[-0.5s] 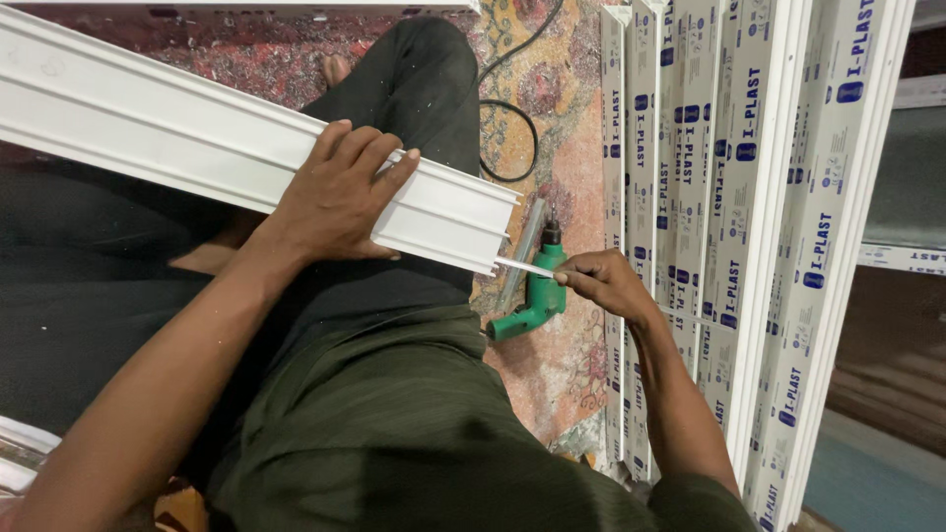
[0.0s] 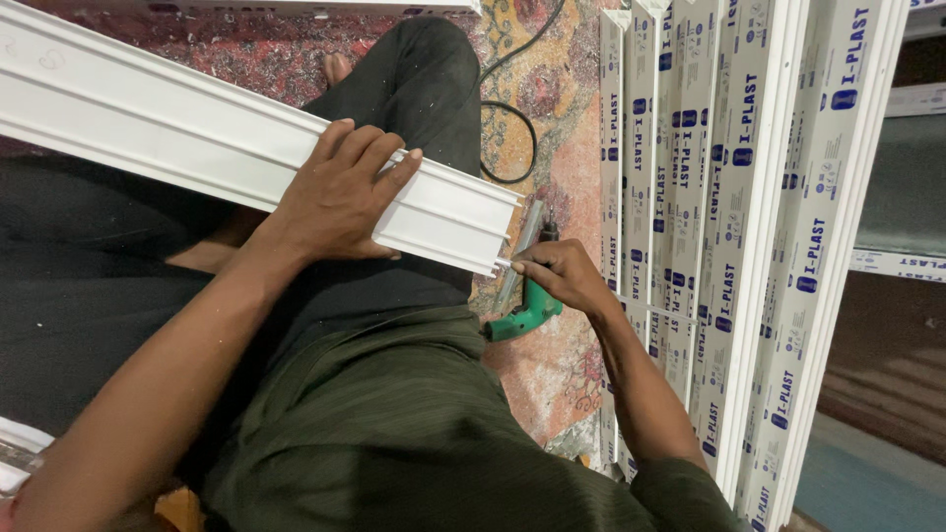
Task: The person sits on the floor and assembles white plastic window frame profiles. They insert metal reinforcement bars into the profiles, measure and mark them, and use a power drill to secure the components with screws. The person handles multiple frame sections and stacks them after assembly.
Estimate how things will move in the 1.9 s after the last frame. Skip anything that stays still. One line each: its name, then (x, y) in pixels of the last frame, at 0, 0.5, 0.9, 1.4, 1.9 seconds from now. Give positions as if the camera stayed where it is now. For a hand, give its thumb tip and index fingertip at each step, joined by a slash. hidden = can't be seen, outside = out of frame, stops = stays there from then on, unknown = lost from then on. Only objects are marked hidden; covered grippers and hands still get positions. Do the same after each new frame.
thin metal rod: (507, 263) (503, 263) (503, 262) (506, 264) (612, 279)
right hand: (516, 266)/(516, 265) (508, 263)/(508, 265) (509, 263)/(509, 264) (514, 262)/(513, 263) (672, 340)/(672, 351)

